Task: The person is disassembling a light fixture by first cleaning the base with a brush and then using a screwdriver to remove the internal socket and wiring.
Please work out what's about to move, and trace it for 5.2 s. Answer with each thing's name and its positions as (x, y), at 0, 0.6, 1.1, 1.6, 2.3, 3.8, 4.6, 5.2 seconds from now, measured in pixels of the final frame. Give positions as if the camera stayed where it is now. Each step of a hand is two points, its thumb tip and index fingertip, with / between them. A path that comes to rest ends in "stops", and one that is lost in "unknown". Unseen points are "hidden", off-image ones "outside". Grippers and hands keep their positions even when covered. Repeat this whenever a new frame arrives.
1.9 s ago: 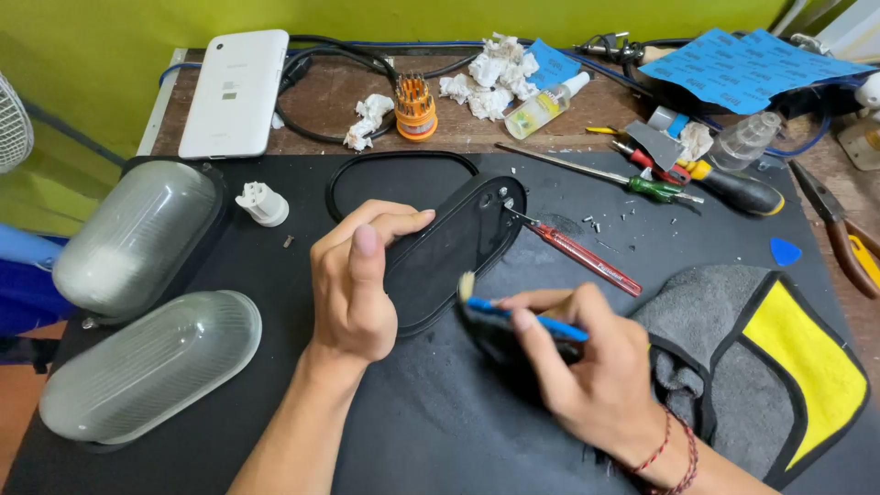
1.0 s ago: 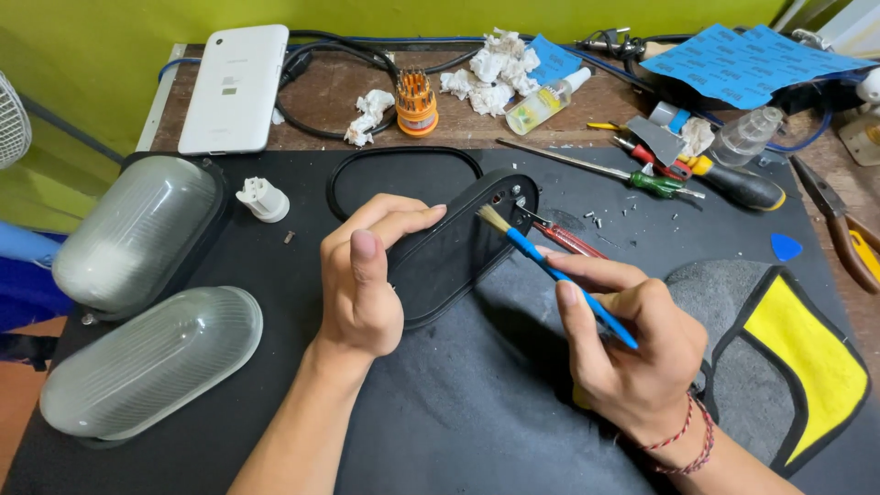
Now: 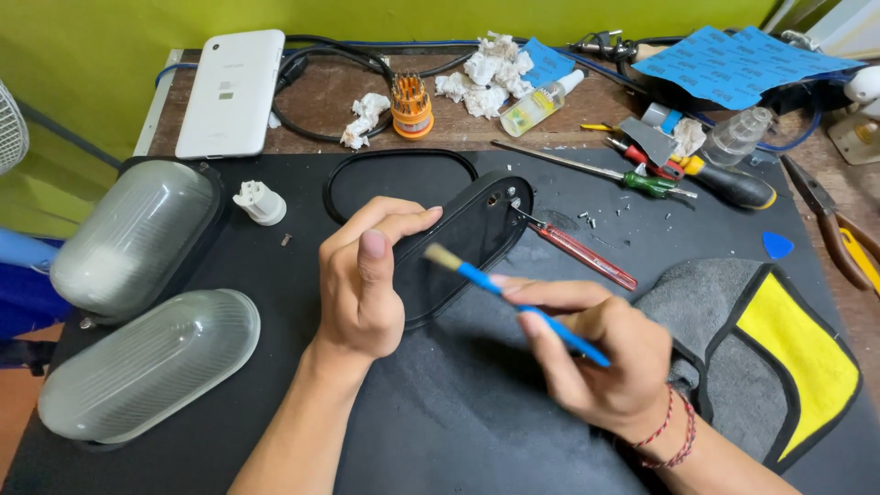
black oval light fixture base: (450, 250) (453, 253) (458, 253) (451, 253) (454, 255) (460, 257) (463, 266) (462, 332)
blue-handled paintbrush: (516, 302) (539, 267) (558, 263) (555, 262) (561, 275) (538, 299) (654, 266) (638, 293)
left hand: (370, 237)/(439, 216) (379, 234)/(435, 216) (386, 232)/(440, 217) (391, 229)/(439, 218) (399, 227)/(437, 214) (357, 237)/(447, 224) (436, 226)/(443, 221) (448, 276)/(452, 285)
right hand: (528, 322)/(568, 346) (547, 286)/(583, 326) (557, 263)/(592, 280) (557, 263)/(577, 274) (570, 264)/(597, 280) (529, 297)/(551, 312) (661, 226)/(684, 245) (629, 250)/(652, 228)

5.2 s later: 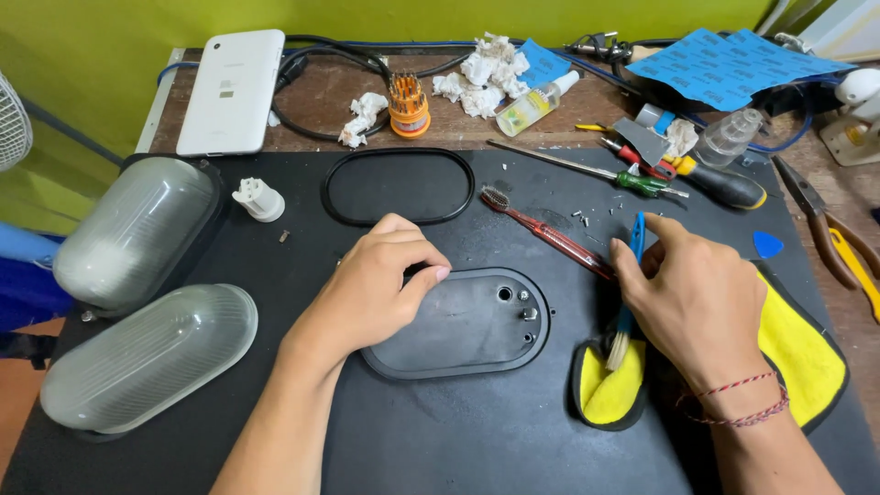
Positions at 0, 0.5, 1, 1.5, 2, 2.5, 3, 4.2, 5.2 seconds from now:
blue-handled paintbrush: (628, 290) (637, 284) (616, 254) stops
white ceramic bulb socket: (260, 201) (260, 201) (260, 201) (260, 201) (260, 201) (259, 197) (269, 171) (506, 257) (531, 297)
left hand: (442, 272)/(445, 280) (453, 265)/(444, 262) (437, 239)/(431, 237) (465, 255)/(455, 253) (377, 182)/(364, 180) (259, 204)/(236, 176) (280, 173)/(248, 150) (516, 276)/(492, 214) (544, 351)/(542, 251)
right hand: (620, 247)/(643, 226) (629, 241)/(657, 209) (538, 325)/(532, 296) (517, 310)/(512, 290) (518, 305)/(524, 288) (517, 306)/(518, 287) (515, 307)/(516, 289) (513, 308)/(533, 238) (525, 327)/(521, 264)

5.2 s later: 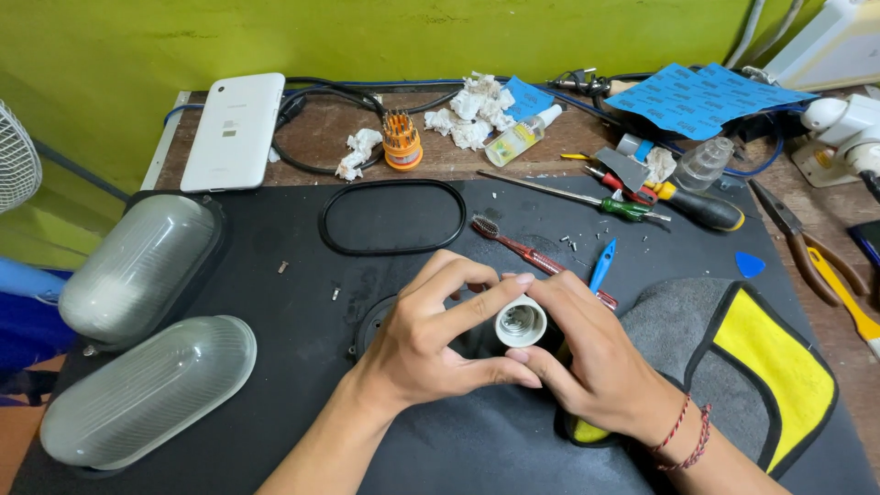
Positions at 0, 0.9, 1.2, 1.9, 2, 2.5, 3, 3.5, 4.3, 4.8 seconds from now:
black oval light fixture base: (443, 342) (443, 342) (443, 342) (443, 342) (443, 342) (443, 342) (454, 329) (457, 276) (446, 288) (476, 313)
white ceramic bulb socket: (520, 322) (483, 312) (489, 314) (496, 311) (498, 311) (501, 313) (507, 313) (525, 283) (514, 304) (520, 320)
left hand: (533, 375)/(527, 279) (473, 340)/(476, 303) (469, 338)/(485, 297) (479, 330)/(494, 293) (482, 329)/(496, 292) (485, 331)/(501, 290) (478, 320)/(471, 271) (423, 303)/(377, 176) (499, 356)/(448, 205) (495, 341)/(490, 233)
right hand: (516, 352)/(511, 290) (510, 338)/(506, 299) (512, 338)/(512, 302) (512, 336)/(514, 287) (510, 340)/(512, 294) (515, 338)/(515, 305) (516, 338)/(515, 304) (533, 312)/(536, 280) (515, 334)/(525, 307) (513, 328)/(528, 317)

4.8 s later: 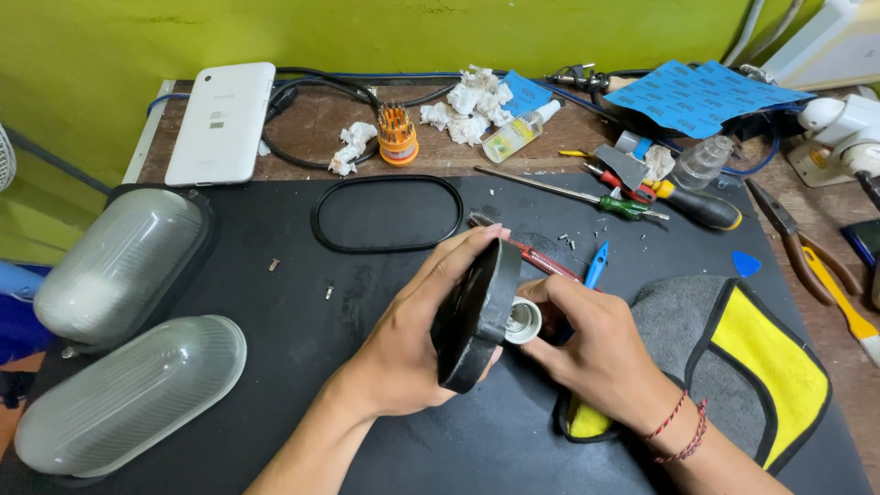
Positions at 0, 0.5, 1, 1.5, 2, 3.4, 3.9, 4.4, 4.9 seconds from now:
black oval light fixture base: (476, 313) (488, 322) (491, 323) (495, 327) (498, 328) (497, 311) (493, 298) (484, 292) (491, 284)
white ceramic bulb socket: (520, 320) (524, 327) (525, 324) hidden hidden hidden (516, 317) (504, 310) (508, 308)
left hand: (497, 342)/(493, 232) (501, 339)/(504, 240) (507, 345)/(508, 240) (508, 337)/(507, 244) (508, 335)/(511, 247) (514, 324)/(514, 239) (504, 315)/(507, 248) (472, 293)/(497, 253) (476, 304)/(433, 253)
right hand: (512, 328)/(527, 317) (517, 329)/(541, 328) (519, 326)/(544, 324) (525, 323)/(559, 325) (532, 328)/(549, 323) (500, 325)/(515, 297) (507, 326)/(522, 314) (492, 325)/(517, 322) (492, 325)/(506, 311)

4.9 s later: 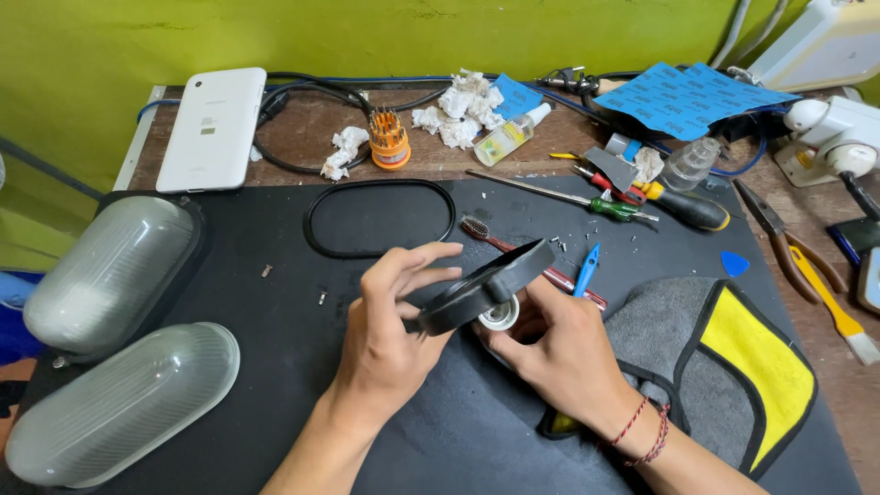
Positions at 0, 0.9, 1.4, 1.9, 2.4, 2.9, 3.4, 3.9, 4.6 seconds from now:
black oval light fixture base: (481, 289) (445, 240) (467, 251) (488, 272) (493, 288) (494, 293) (478, 277) (482, 282) (489, 287)
white ceramic bulb socket: (499, 312) (498, 313) (482, 310) (494, 304) (496, 312) (496, 324) (506, 295) (489, 309) (487, 316)
left hand: (466, 310)/(422, 260) (411, 272)/(447, 259) (476, 350)/(472, 273) (486, 328)/(481, 282) (491, 321)/(472, 299) (490, 325)/(471, 288) (490, 334)/(474, 283) (486, 333)/(470, 297) (486, 324)/(473, 293)
right hand: (483, 330)/(497, 316) (480, 325)/(524, 325) (474, 322)/(482, 290) (480, 318)/(498, 293) (497, 318)/(506, 302) (498, 322)/(519, 316) (496, 319)/(513, 286) (490, 327)/(502, 311) (492, 330)/(509, 315)

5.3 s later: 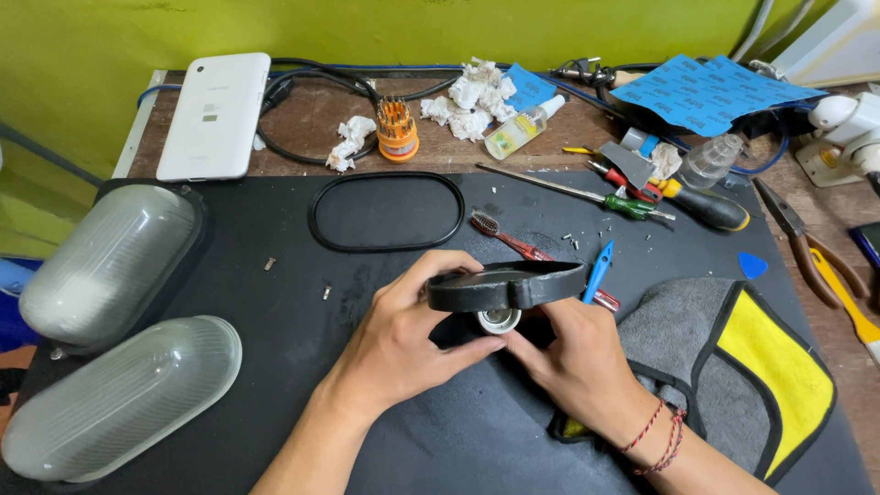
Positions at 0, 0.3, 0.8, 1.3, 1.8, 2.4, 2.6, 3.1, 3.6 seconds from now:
black oval light fixture base: (503, 289) (504, 290) (502, 290) (482, 281) stops
long green-handled screwdriver: (582, 194) (582, 194) (582, 194) (582, 194) (587, 197) (651, 182) (677, 178) (744, 201) (741, 215)
right hand: (503, 327)/(516, 309) (501, 332)/(516, 311) (503, 345)/(513, 319) (669, 238)/(659, 224) (639, 229)/(644, 202) (714, 192)/(720, 181) (767, 184)/(763, 177) (875, 202)/(816, 198) (855, 207)/(798, 211)

